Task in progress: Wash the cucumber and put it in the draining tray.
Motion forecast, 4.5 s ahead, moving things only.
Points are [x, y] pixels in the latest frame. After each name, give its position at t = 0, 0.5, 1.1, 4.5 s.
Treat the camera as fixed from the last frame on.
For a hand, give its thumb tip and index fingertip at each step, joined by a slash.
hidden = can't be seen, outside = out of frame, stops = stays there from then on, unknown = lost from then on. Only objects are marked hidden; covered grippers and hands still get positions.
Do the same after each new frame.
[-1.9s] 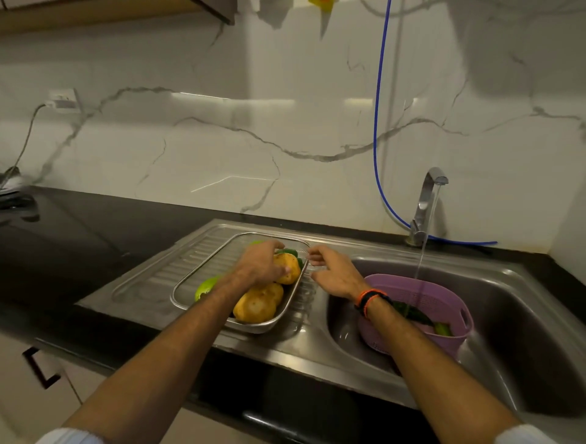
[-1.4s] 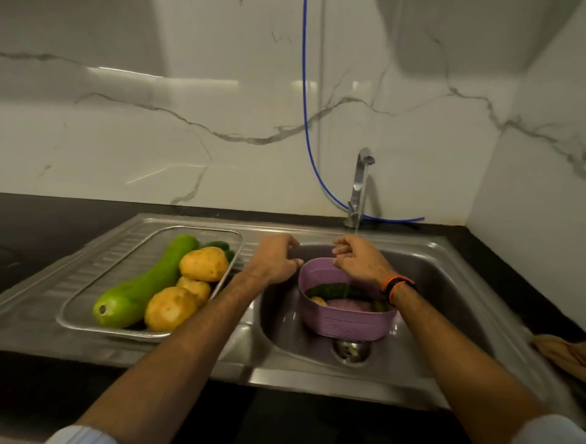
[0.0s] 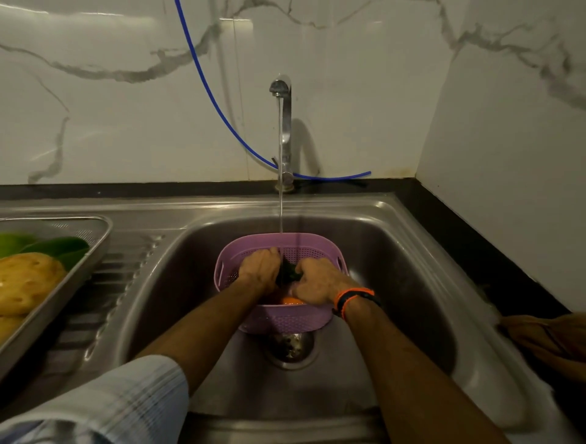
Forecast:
bumpy dark green cucumber: [287, 272] [270, 230] [268, 239] [266, 242]
left hand: [277, 279]/[271, 254] [278, 245]/[253, 234] [270, 225]/[282, 221] [265, 215]/[274, 210]
right hand: [293, 290]/[293, 276] [288, 270]/[291, 259] [267, 209]/[269, 206] [252, 207]/[262, 202]

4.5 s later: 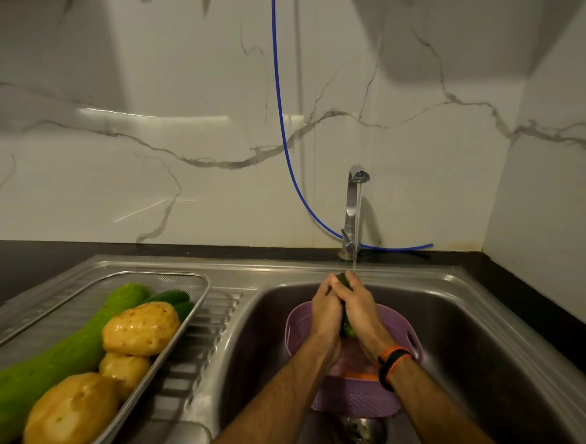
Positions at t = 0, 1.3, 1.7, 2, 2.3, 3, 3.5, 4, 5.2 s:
bumpy dark green cucumber: [345, 308] [352, 317] [350, 318] [349, 319] [352, 322] [351, 322] [350, 302] [347, 311] [349, 313]
left hand: [339, 282]/[345, 278] [350, 283]/[351, 278] [351, 291]/[353, 284] [351, 282]/[353, 279] [353, 293]/[358, 279] [353, 305]/[355, 283] [347, 289]/[368, 291] [341, 284]/[347, 283] [344, 284]/[350, 282]

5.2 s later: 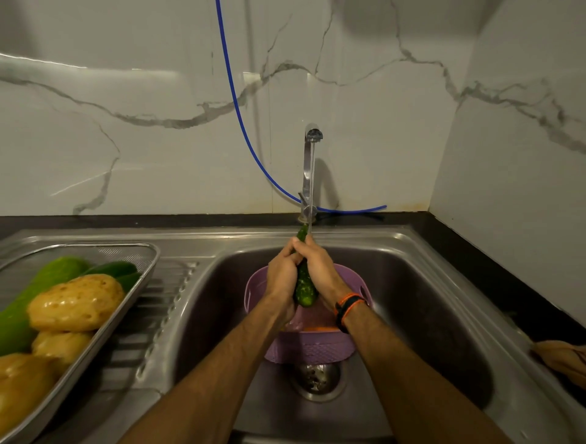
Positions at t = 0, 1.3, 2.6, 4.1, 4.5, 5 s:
bumpy dark green cucumber: [305, 273] [306, 279] [308, 278] [276, 261] [270, 261] [268, 260]
left hand: [300, 246]/[306, 244] [298, 242]/[301, 236] [301, 254]/[305, 255] [289, 285]/[275, 253] [290, 282]/[274, 251] [290, 281]/[274, 248]
right hand: [292, 239]/[290, 238] [297, 239]/[298, 231] [303, 265]/[302, 236] [308, 226]/[295, 230] [292, 231]/[293, 235] [293, 230]/[301, 233]

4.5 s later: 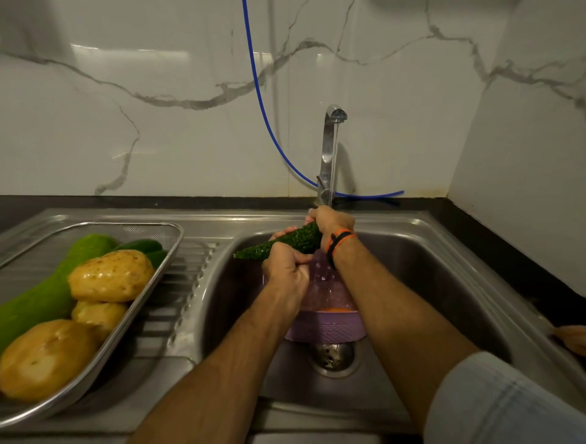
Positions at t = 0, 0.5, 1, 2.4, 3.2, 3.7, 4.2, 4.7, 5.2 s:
bumpy dark green cucumber: [288, 243] [286, 242] [288, 244] [324, 256] [322, 247] [327, 248] [327, 249] [324, 251] [332, 243]
left hand: [309, 264]/[293, 233] [309, 262]/[293, 230] [314, 263]/[298, 235] [340, 269]/[320, 236] [336, 260]/[317, 235] [338, 264]/[322, 239] [334, 267]/[318, 244] [341, 265]/[316, 238] [314, 254]/[296, 244]
right hand: [310, 214]/[311, 218] [312, 213]/[318, 216] [308, 220]/[316, 225] [325, 220]/[328, 220] [315, 198]/[310, 204] [318, 196]/[309, 203] [312, 201]/[311, 211] [314, 228]/[317, 234] [355, 230]/[360, 235]

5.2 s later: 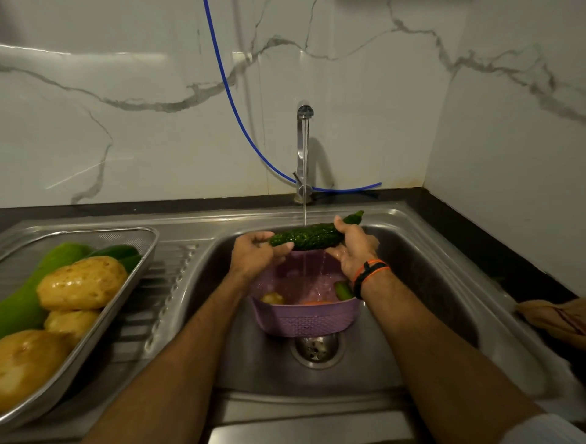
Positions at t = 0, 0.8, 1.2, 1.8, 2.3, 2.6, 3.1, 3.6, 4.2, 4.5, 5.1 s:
bumpy dark green cucumber: [309, 237] [324, 233] [292, 236] [290, 240] [294, 265] [278, 275] [260, 284] [241, 286] [242, 293] [202, 264] [12, 270]
left hand: [292, 249]/[275, 241] [294, 244]/[290, 230] [261, 238]/[252, 236] [284, 231]/[274, 239] [316, 262]/[295, 231] [304, 271]/[286, 229] [278, 273]/[265, 237] [258, 271]/[246, 237] [259, 282]/[243, 246] [218, 246]/[193, 203] [8, 248]/outside
right hand: [331, 223]/[336, 228] [347, 225]/[351, 230] [318, 234]/[316, 231] [311, 225]/[308, 226] [304, 228]/[311, 240] [292, 234]/[291, 254] [270, 299]/[299, 306] [265, 309]/[294, 306] [265, 312]/[292, 307] [231, 279]/[247, 264] [57, 249]/[83, 243]

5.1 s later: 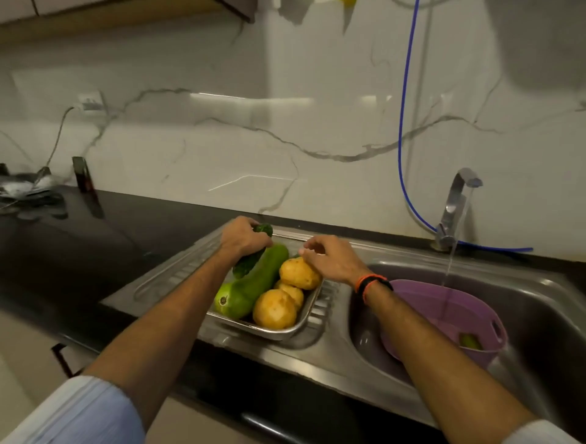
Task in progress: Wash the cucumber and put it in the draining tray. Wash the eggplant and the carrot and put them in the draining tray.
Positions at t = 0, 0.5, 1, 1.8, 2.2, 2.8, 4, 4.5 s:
bumpy dark green cucumber: [251, 252] [236, 257] [241, 255] [249, 253] stops
small yellow potato: [404, 326] [404, 326] [404, 326] [404, 326] hidden hidden [442, 278] [439, 278]
left hand: [273, 241]/[259, 226] [254, 262]/[242, 243] [287, 249]/[274, 222] [414, 319]/[404, 307] [412, 328]/[405, 316] [412, 330]/[410, 325] [444, 284]/[451, 284] [439, 279]/[443, 273]
right hand: [298, 248]/[303, 247] [281, 245]/[287, 255] [329, 248]/[333, 238] [446, 331]/[443, 323] [432, 336]/[437, 333] [430, 335]/[436, 332] [445, 298]/[438, 274] [436, 291]/[434, 272]

